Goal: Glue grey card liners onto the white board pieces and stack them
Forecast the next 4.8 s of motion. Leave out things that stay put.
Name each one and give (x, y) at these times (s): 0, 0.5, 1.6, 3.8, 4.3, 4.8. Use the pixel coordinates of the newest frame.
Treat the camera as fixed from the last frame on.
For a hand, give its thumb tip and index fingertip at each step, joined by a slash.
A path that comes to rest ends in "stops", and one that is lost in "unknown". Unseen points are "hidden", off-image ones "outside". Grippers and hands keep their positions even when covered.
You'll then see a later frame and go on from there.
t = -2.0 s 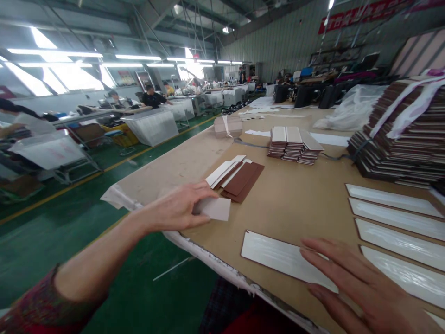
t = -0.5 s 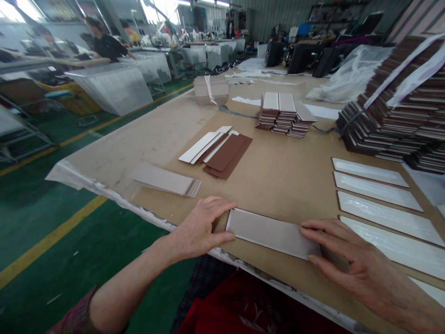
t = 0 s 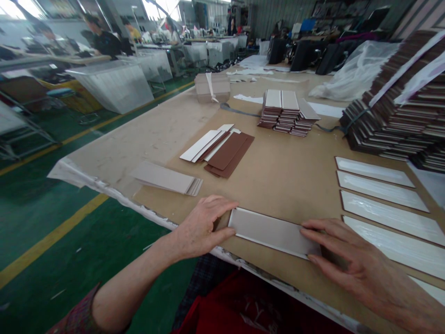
grey card liner: (274, 233) (271, 232) (270, 231) (316, 102) (308, 100) (310, 106)
white glued board: (273, 234) (272, 233) (270, 232) (316, 103) (308, 101) hidden
left hand: (235, 232)/(240, 206) (234, 229)/(241, 212) (235, 230)/(248, 219) unknown
right hand: (316, 250)/(300, 233) (315, 250)/(298, 234) (298, 262)/(290, 239) (324, 110)/(330, 105) (314, 121)/(314, 113) outside

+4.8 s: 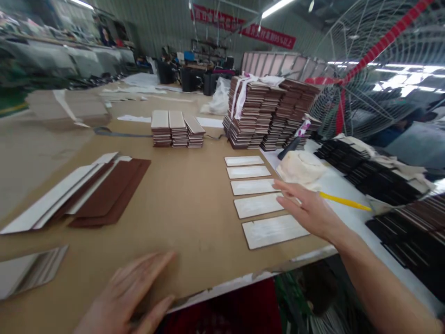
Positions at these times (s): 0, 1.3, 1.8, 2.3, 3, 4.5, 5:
grey card liner: (14, 275) (14, 275) outside (75, 280) (209, 200) (188, 242) (183, 245)
white glued board: (275, 230) (275, 230) (275, 230) (275, 230) (275, 230) (191, 243) (187, 245)
left hand: (175, 299)/(181, 257) (17, 316)/(39, 261) outside (34, 320)/(71, 262) (109, 272)/(111, 222) (127, 270)/(136, 241) (127, 269)/(140, 246)

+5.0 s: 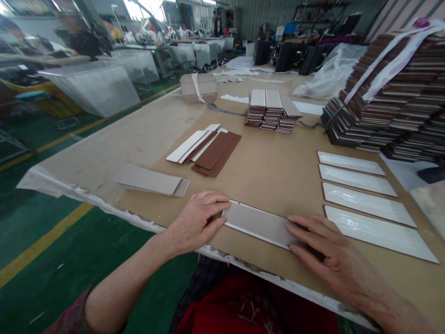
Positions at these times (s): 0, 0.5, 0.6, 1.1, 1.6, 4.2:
grey card liner: (259, 224) (259, 224) (259, 224) (260, 224) (265, 227) (291, 104)
left hand: (224, 218)/(233, 206) (225, 218)/(233, 208) (225, 218)/(233, 208) (229, 222)/(242, 216) (241, 240)/(247, 221) (278, 245)/(299, 222)
right hand: (297, 245)/(286, 228) (298, 247)/(285, 230) (298, 247)/(285, 231) (275, 258)/(276, 232) (289, 264)/(288, 235) outside/(443, 233)

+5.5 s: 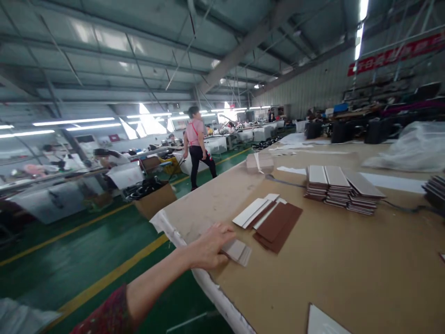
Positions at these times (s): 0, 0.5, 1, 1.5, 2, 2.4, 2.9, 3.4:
grey card liner: (229, 248) (228, 246) (297, 322) outside outside outside outside outside
white glued board: (327, 323) (327, 323) (327, 323) (327, 323) (327, 323) outside outside outside
left hand: (227, 260)/(242, 240) (226, 258)/(236, 240) outside/(304, 302) outside/(329, 284) outside/(315, 305) outside/(316, 308) outside/(321, 323) outside/(320, 325)

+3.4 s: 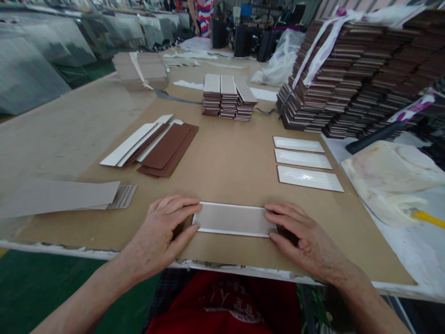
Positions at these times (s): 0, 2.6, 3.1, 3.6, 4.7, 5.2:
grey card liner: (233, 220) (247, 87) stops
white glued board: (233, 221) (245, 86) (244, 85) hidden hidden hidden
grey card liner: (61, 196) (61, 196) (61, 196) (61, 196) (61, 196) (86, 194)
right hand: (276, 233)/(264, 217) (260, 88)/(264, 85) (255, 101)/(250, 93) (365, 182)/(354, 169) unknown

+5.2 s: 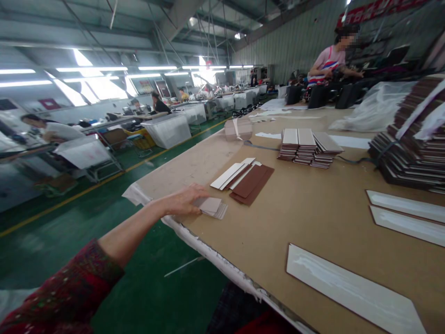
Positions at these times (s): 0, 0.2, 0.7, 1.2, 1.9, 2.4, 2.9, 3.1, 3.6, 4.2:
grey card liner: (207, 204) (203, 199) (298, 272) (337, 287) (351, 291) (343, 289) (341, 290) (340, 290) (340, 290) (333, 287)
white glued board: (351, 289) (351, 289) (351, 289) (351, 289) (351, 289) (351, 289) (341, 289) stops
left hand: (202, 210)/(212, 199) (202, 207)/(212, 193) (298, 286)/(320, 268) (330, 296)/(347, 260) (294, 275)/(295, 246) (292, 270)/(294, 246) (290, 267)/(295, 246) (290, 267)/(295, 247) (293, 270)/(297, 251) (292, 270)/(297, 258)

